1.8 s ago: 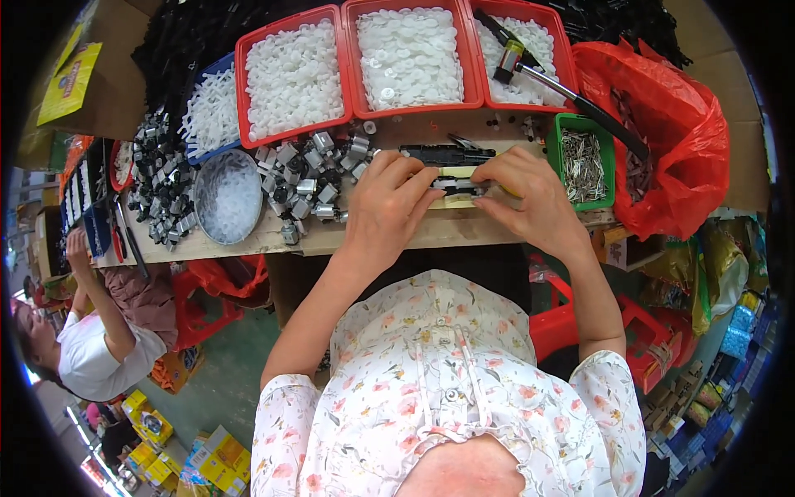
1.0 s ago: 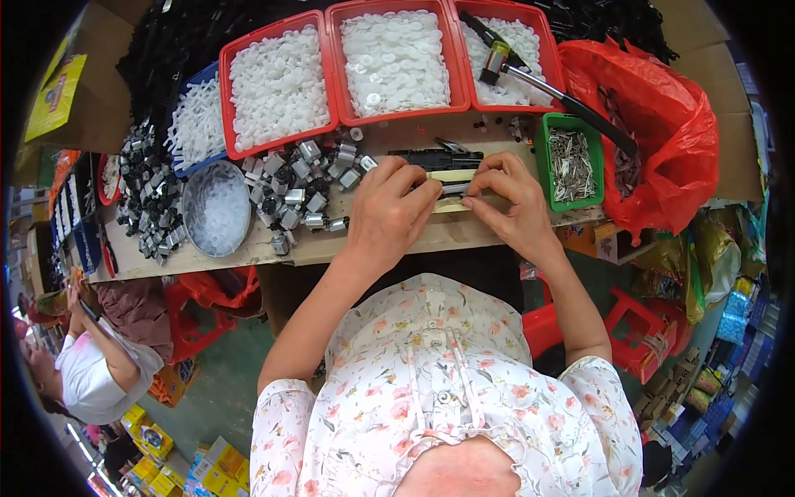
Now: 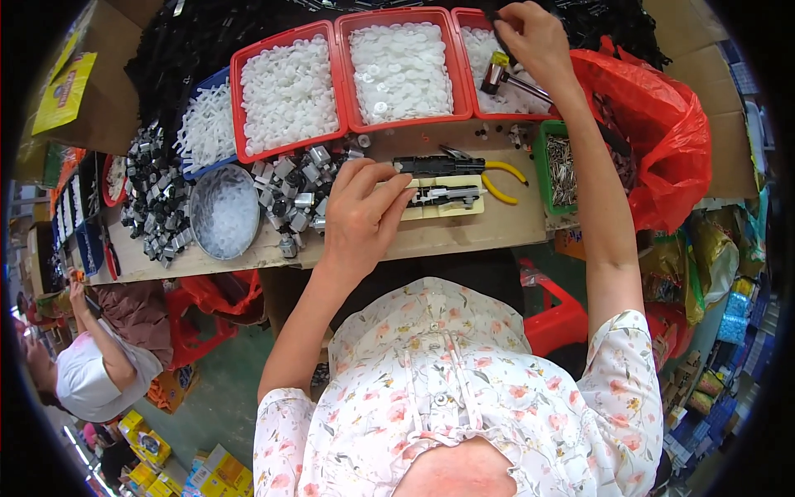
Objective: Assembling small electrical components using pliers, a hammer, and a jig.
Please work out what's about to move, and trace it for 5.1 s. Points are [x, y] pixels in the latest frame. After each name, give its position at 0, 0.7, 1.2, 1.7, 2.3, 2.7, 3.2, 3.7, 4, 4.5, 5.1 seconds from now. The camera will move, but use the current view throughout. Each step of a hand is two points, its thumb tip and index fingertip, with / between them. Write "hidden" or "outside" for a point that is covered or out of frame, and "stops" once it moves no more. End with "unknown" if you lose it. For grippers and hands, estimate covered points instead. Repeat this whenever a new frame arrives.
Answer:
hammer with yellow tip and black grip: [542, 94] [542, 94] [542, 94] [542, 94] [542, 94] [542, 94] [542, 94] [542, 94] [542, 94] [547, 100] [511, 206]
black plastic housing cover: [499, 27] [456, 164] [440, 181] [424, 196] [433, 192] [434, 192] [430, 195] [424, 196] [426, 195] [434, 196] [434, 196]
left hand: [405, 192]/[405, 178] [397, 173]/[409, 142] [392, 196]/[414, 167] [368, 208]/[367, 179] [416, 211]/[417, 190] [424, 219]/[423, 196] [408, 217]/[412, 198] [397, 223]/[400, 207] [406, 225]/[409, 206] [425, 216]/[434, 197] [430, 210]/[434, 194]
right hand: [496, 22]/[501, 12] [508, 156]/[496, 120] [459, 205]/[458, 172] [445, 208]/[443, 181] [445, 203]/[441, 176] [447, 204]/[442, 175] [447, 207]/[442, 180] [448, 208]/[444, 180] [445, 209]/[442, 182] [541, 93]/[546, 78] [523, 206]/[515, 180]

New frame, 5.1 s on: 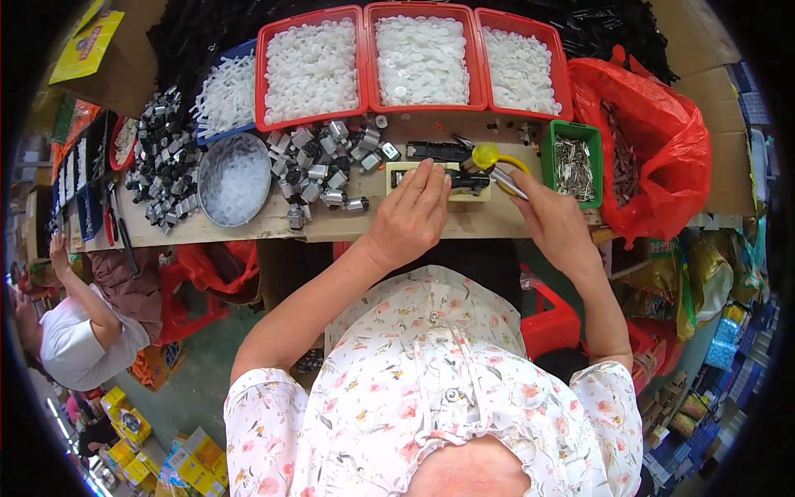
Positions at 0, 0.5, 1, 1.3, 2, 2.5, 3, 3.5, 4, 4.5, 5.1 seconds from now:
hammer with yellow tip and black grip: [519, 193] [547, 209] [492, 189] [461, 197] [501, 202] [505, 220] [556, 150] [567, 107] stops
yellow-handled pliers: [497, 160] [497, 160] [497, 160] [497, 160] [497, 160] [497, 160] [497, 160] [497, 160] [513, 159] [528, 178] [507, 187]
black housing base with gears: hidden hidden hidden hidden hidden hidden hidden hidden [435, 172] [451, 172] [449, 180]
black plastic housing cover: [455, 180] [455, 180] [455, 180] [455, 180] [455, 180] [455, 180] [455, 180] [459, 180] [440, 164] [454, 167] [452, 175]
left hand: [438, 196]/[444, 180] [438, 196]/[444, 179] [453, 231]/[458, 197] [453, 232]/[457, 199] [421, 218]/[429, 199] [434, 209]/[440, 184] [435, 203]/[440, 182] [442, 193]/[452, 167] [439, 180]/[450, 149] [466, 176]/[459, 159] [465, 187]/[458, 169]
right hand: [527, 199]/[522, 174] [537, 211]/[541, 179] [494, 199]/[484, 160] [490, 199]/[473, 162] [508, 206]/[497, 173] [515, 223]/[504, 194] [553, 155]/[552, 132] [519, 170]/[524, 153] [526, 176]/[523, 166] [543, 213]/[532, 186] [528, 219]/[515, 192]

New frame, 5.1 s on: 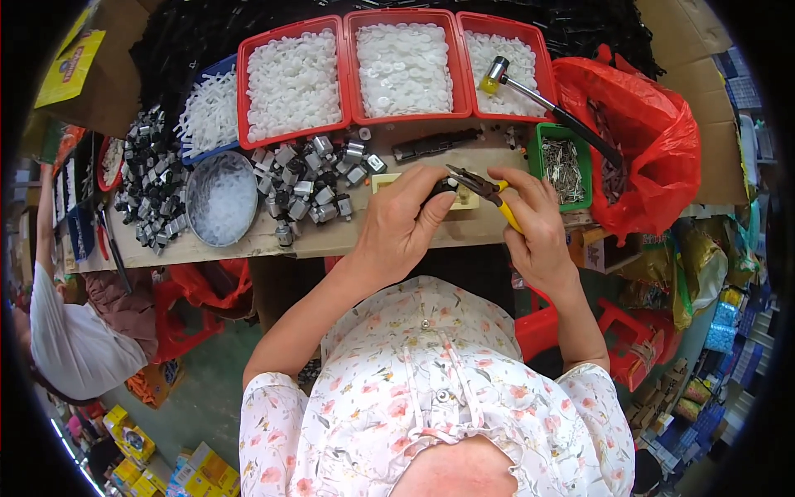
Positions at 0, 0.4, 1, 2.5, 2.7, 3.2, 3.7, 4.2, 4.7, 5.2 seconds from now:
yellow-handled pliers: [496, 195] [493, 199] [490, 239] [477, 163] [479, 163] [481, 157] stops
black housing base with gears: [437, 191] [436, 190] [439, 243] hidden hidden hidden hidden hidden hidden hidden
black plastic housing cover: [440, 186] [438, 186] [440, 237] hidden hidden hidden hidden hidden hidden hidden
black plastic housing base: hidden hidden hidden hidden outside [422, 141] [420, 190] stops
long black plastic housing half: hidden hidden hidden hidden hidden [343, 95] [360, 152] stops
left hand: [454, 197]/[445, 178] [454, 197]/[444, 184] [435, 232]/[445, 259] outside outside [382, 156]/[381, 142] [398, 209]/[399, 197] [291, 249]/[278, 238] [297, 240]/[282, 222] [298, 239]/[289, 219]
right hand: [518, 225]/[504, 198] [518, 224]/[502, 198] [499, 247]/[500, 237] [488, 193]/[488, 166] [490, 194]/[489, 163] [463, 164]/[460, 128] [457, 209]/[443, 194] [454, 208]/[438, 192] [355, 243]/[329, 228] [330, 237]/[308, 221]

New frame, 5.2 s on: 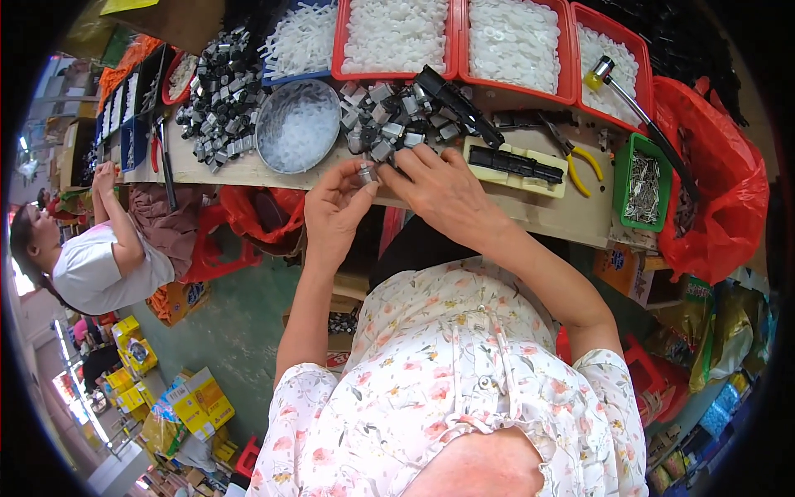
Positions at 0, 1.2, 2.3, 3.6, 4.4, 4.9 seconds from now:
small silver motor: [366, 174] [480, 154] stops
small white plastic gear: hidden hidden hidden [530, 165] [514, 174] [499, 163]
thin metal axle pin: hidden hidden hidden [537, 168] [515, 170] hidden
left hand: [371, 184]/[365, 162] [462, 180]/[484, 157] [436, 43]/[439, 36] [520, 170]/[519, 164] [515, 180]/[511, 160] [488, 182]/[488, 151]
right hand: [406, 189]/[387, 168] [496, 171]/[496, 151] [640, 182]/[644, 179] [543, 165]/[546, 160] [522, 182]/[526, 173] [513, 166]/[515, 156]

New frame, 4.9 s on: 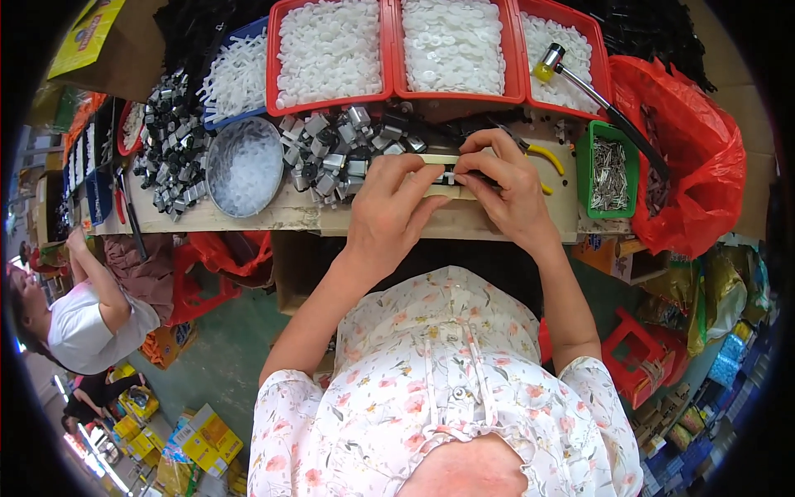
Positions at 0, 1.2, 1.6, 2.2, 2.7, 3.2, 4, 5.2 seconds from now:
flat white plastic gear: hidden hidden hidden [481, 91] [497, 132] [495, 141] [470, 181] [452, 174]
thin metal axle pin: hidden hidden hidden [548, 147] [506, 130] [501, 140] [472, 175] hidden
left hand: [440, 197]/[435, 167] [445, 203]/[451, 178] [447, 71]/[451, 62] [484, 92]/[480, 83] [493, 134]/[495, 123] [491, 143]/[493, 135] [462, 190]/[465, 161] [439, 195]/[443, 177]
right hand: [465, 176]/[466, 165] [586, 160]/[590, 152] [608, 164]/[611, 157] [562, 146]/[561, 140] [508, 143]/[521, 133] [498, 157]/[510, 146] [479, 187]/[485, 177] [473, 186]/[469, 163]

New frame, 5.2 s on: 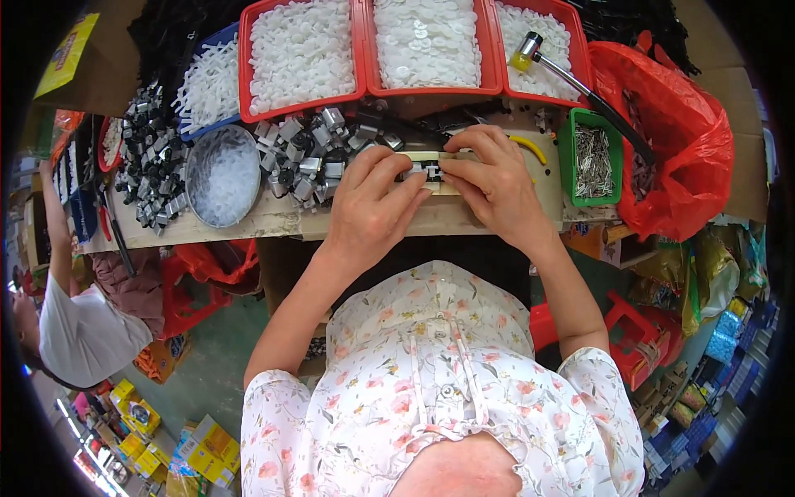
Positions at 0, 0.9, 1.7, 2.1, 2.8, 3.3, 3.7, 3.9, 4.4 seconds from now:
round white plastic gear: hidden hidden [531, 124] [520, 136] [507, 156] [485, 170] [478, 174] [472, 176] [452, 171]
thin metal axle pin: hidden hidden [551, 137] [526, 142] [507, 164] [488, 168] [478, 177] hidden hidden
left hand: [419, 193]/[421, 175] [522, 75]/[520, 75] [530, 123]/[527, 115] [508, 143]/[511, 131] [494, 169]/[500, 149] [484, 189]/[488, 158] [476, 189]/[475, 161] [472, 192]/[473, 164] [437, 197]/[441, 166]
right hand: [453, 181]/[447, 158] [590, 163]/[591, 154] [558, 142]/[565, 138] [529, 153]/[540, 146] [510, 162]/[517, 154] [491, 179]/[495, 168] [491, 177]/[493, 166] [481, 185]/[485, 174] [469, 176]/[469, 166]

